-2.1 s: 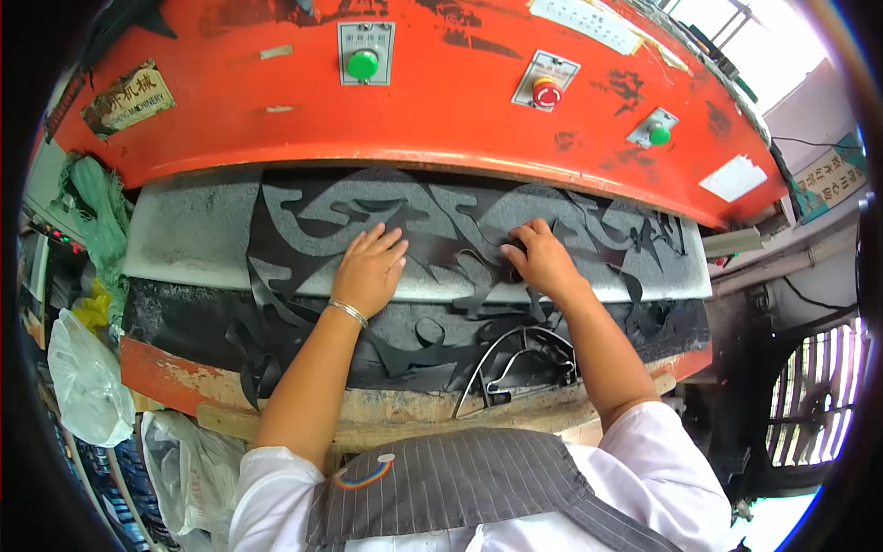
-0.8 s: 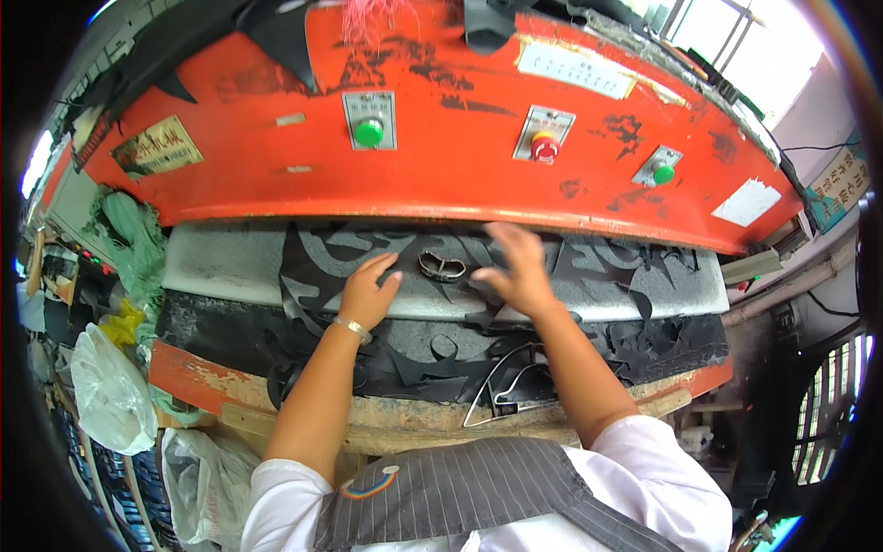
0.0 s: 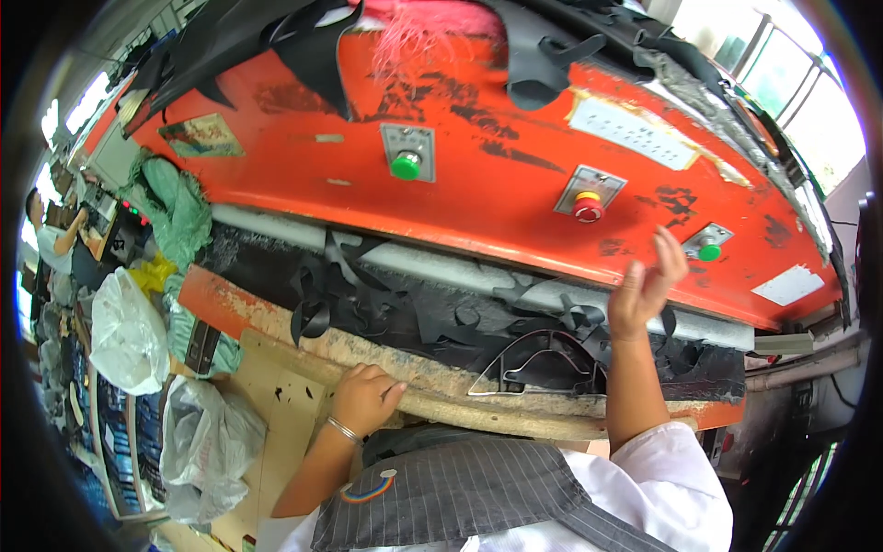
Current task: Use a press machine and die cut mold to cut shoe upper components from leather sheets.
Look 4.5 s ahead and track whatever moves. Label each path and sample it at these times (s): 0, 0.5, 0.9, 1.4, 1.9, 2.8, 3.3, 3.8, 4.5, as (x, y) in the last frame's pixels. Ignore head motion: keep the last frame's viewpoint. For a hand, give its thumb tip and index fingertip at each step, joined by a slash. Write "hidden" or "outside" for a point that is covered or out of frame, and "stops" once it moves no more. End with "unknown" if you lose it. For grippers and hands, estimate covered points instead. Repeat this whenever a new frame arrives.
small metal cutting die: (479, 246) (483, 251) (480, 282) (347, 250) (338, 251) (338, 218) (338, 202) (362, 190) (526, 345)
sliding press table with cutting board: (448, 320) (426, 309) (414, 310) (414, 310) (414, 310) (411, 302) (447, 288) (476, 298) (476, 298)
left hand: (405, 388)/(394, 387) (409, 392)/(401, 392) (340, 294)/(339, 295) (337, 262)/(325, 229) (332, 243)/(334, 227) (365, 375)/(358, 377) (359, 362)/(349, 365) (348, 325)/(351, 309) (510, 359)/(502, 354)
right hand: (633, 260)/(658, 237) (491, 255)/(504, 239) (474, 291)/(493, 275) (352, 268)/(358, 242) (517, 249)/(557, 229) (474, 221)/(485, 205) (323, 213)/(349, 206) (350, 192)/(373, 186) (512, 349)/(516, 345)

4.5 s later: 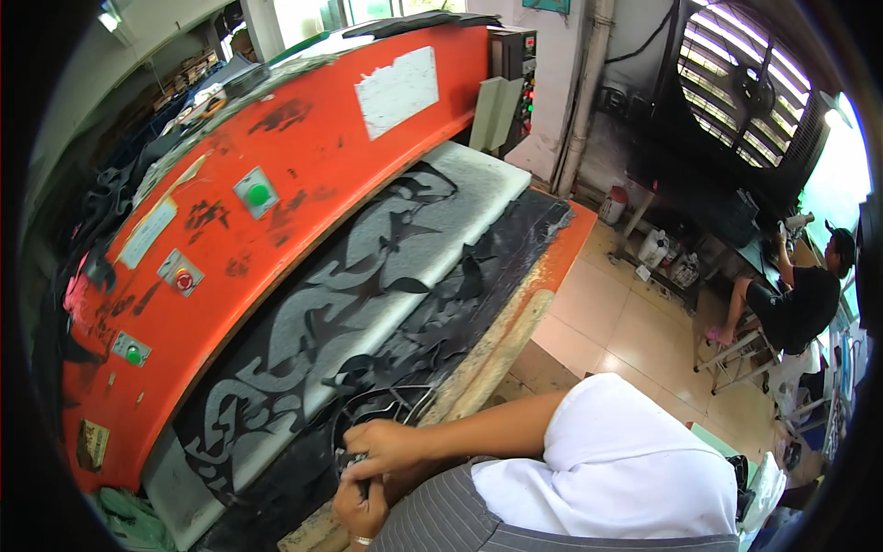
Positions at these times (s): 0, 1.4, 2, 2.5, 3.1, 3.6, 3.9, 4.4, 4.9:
small metal cutting die: (352, 466) hidden hidden (528, 260) stops
black leather sheet: (324, 317) (324, 317) (343, 361) (332, 369) (318, 361) (322, 348) (322, 321) (330, 334) (337, 331)
small black cut leather pieces: (359, 479) outside hidden hidden hidden hidden hidden hidden hidden
left hand: (375, 472)/(368, 473) outside (236, 517)/(238, 514) (207, 432)/(208, 444) (222, 470)/(224, 480) (225, 497)/(224, 514) (243, 457)/(226, 456) (324, 495)/(313, 502) (315, 456)/(290, 443)
right hand: (351, 477)/(363, 462) (399, 219)/(390, 207) (408, 241)/(404, 229) (396, 254)/(388, 240) (409, 281)/(403, 268) (412, 320)/(415, 297) (445, 230)/(453, 206) (477, 217)/(485, 209) (501, 216)/(510, 207)

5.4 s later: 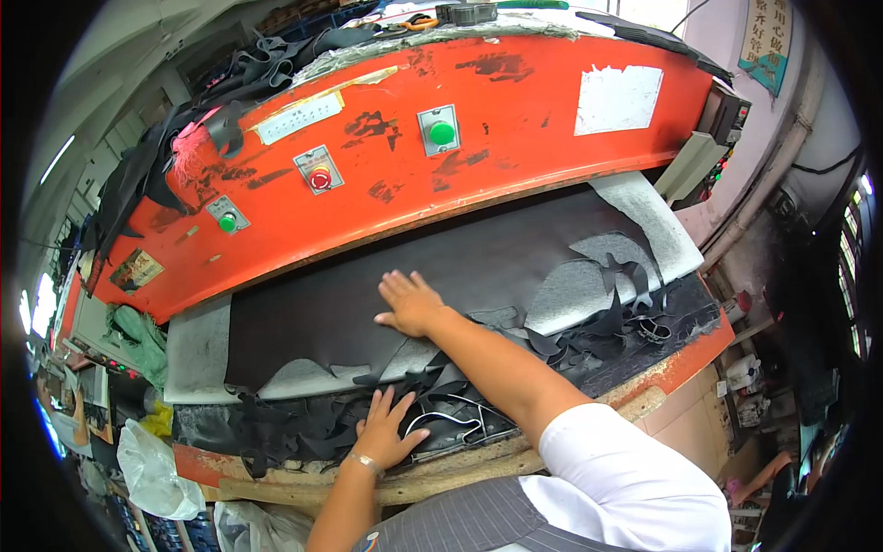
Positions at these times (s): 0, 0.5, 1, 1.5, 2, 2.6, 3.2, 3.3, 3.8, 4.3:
large arched metal cutting die: (444, 422) (444, 422) (444, 422) (444, 422) (444, 422) (440, 435) (453, 458) (484, 476) (321, 386) (270, 344)
left hand: (428, 436)/(409, 399) (391, 451)/(373, 425) (396, 449)/(377, 424) (395, 451)/(377, 427) (385, 447)/(368, 424) (313, 465)/(303, 430) (288, 459)/(291, 431) (278, 470)/(285, 446) (296, 387)/(301, 360) (266, 366)/(259, 346)
right hand: (377, 319)/(383, 286) (439, 261)/(478, 223) (445, 258)/(472, 221) unknown

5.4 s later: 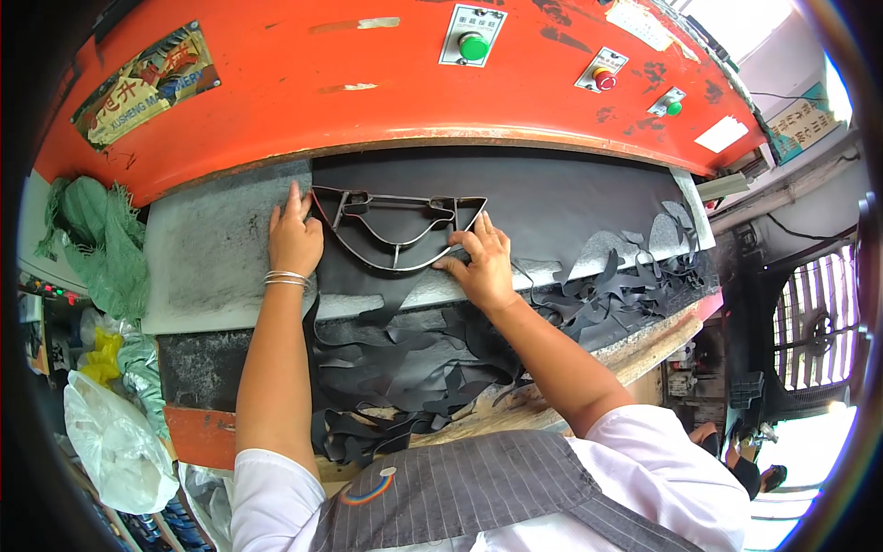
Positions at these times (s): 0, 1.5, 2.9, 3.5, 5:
large arched metal cutting die: (397, 226) hidden (430, 193) (439, 203) (494, 242)
sliding press table with cutting board: (441, 306) (434, 278) (447, 298) stops
left hand: (307, 220)/(291, 179) (488, 421)/(469, 420) (360, 289)/(354, 270) (355, 240)/(349, 230) (363, 267)/(354, 256)
right hand: (437, 266)/(452, 238) (563, 419)/(556, 384) (482, 153)/(482, 144) (490, 199)/(495, 181) (596, 239)/(612, 209)

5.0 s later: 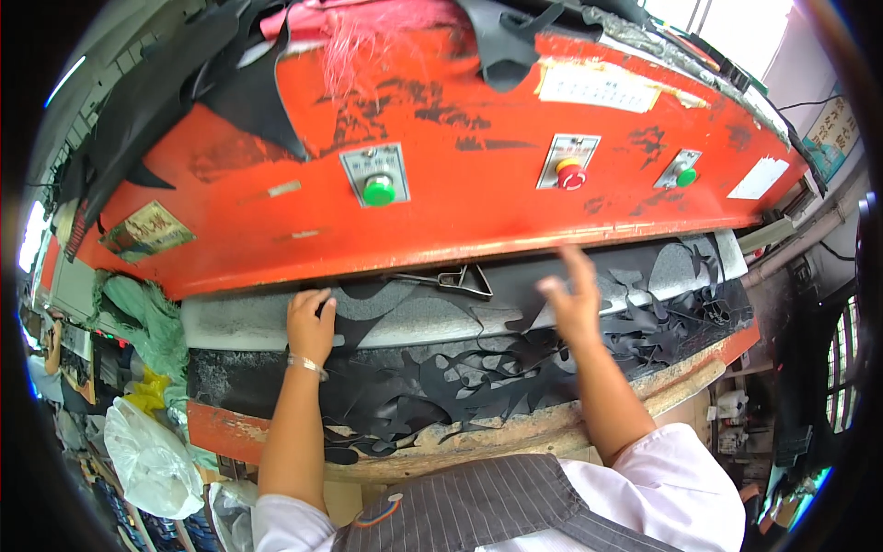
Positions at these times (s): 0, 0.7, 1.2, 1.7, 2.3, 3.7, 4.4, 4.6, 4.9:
large arched metal cutting die: (444, 280) hidden hidden (410, 263) (407, 362) (539, 266) (540, 274) stops
sliding press table with cutting board: (469, 345) (469, 345) (475, 329) (490, 342) stops
left hand: (338, 296)/(334, 288) (467, 402)/(448, 411) (475, 435)/(463, 426) (441, 447)/(439, 441) (379, 396)/(389, 372) (508, 310)/(495, 288) (496, 299)/(474, 276) (450, 259)/(449, 256) (436, 268)/(423, 298)
right hand: (553, 275)/(573, 242) (646, 256)/(668, 227) (422, 436)/(409, 411) (446, 296)/(461, 246) (448, 402)/(439, 340) (575, 300)/(586, 280) (598, 281)/(621, 240) (712, 186)/(736, 170) (739, 189)/(767, 176)

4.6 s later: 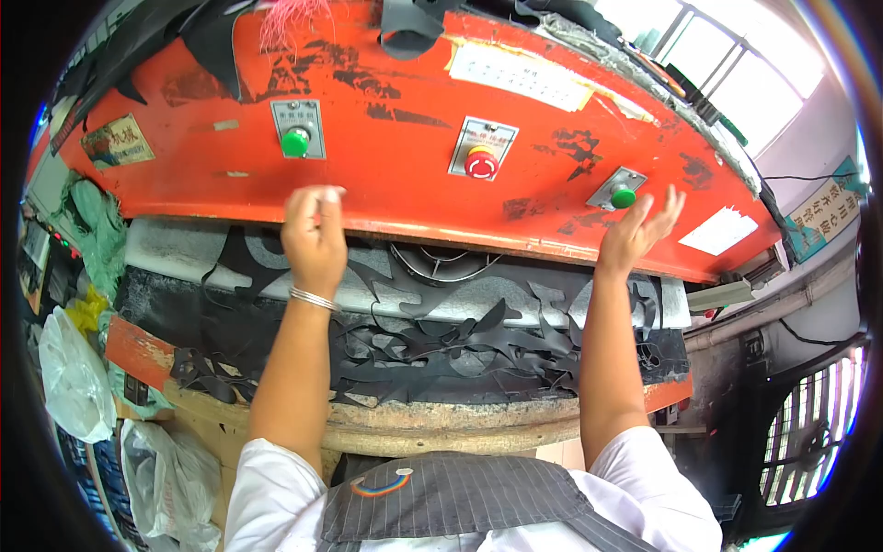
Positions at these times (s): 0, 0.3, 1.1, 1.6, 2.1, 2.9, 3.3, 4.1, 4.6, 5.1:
large arched metal cutting die: (444, 259) (444, 259) (444, 259) (430, 255) (486, 219) (483, 236) (483, 234) hidden hidden (499, 247)
sliding press table with cutting board: (400, 328) (400, 328) (404, 326) (429, 327) (429, 327) (429, 327) (429, 327) (429, 327) (437, 327) (448, 321)
left hand: (336, 197)/(338, 197) (306, 183)/(293, 212) (431, 436)/(416, 431) (426, 315)/(419, 292) (411, 277)/(403, 250) (403, 243)/(397, 237) (403, 242)/(397, 236) (333, 170)/(313, 197) (478, 420)/(469, 421) (475, 423)/(458, 431)
right hand: (630, 193)/(664, 185) (658, 196)/(696, 191) (467, 447)/(460, 425) (394, 260)/(390, 258) (537, 201)/(540, 198) (531, 284)/(537, 249) (532, 283)/(536, 250) (595, 232)/(605, 235) (490, 446)/(489, 415) (512, 320)/(523, 274)

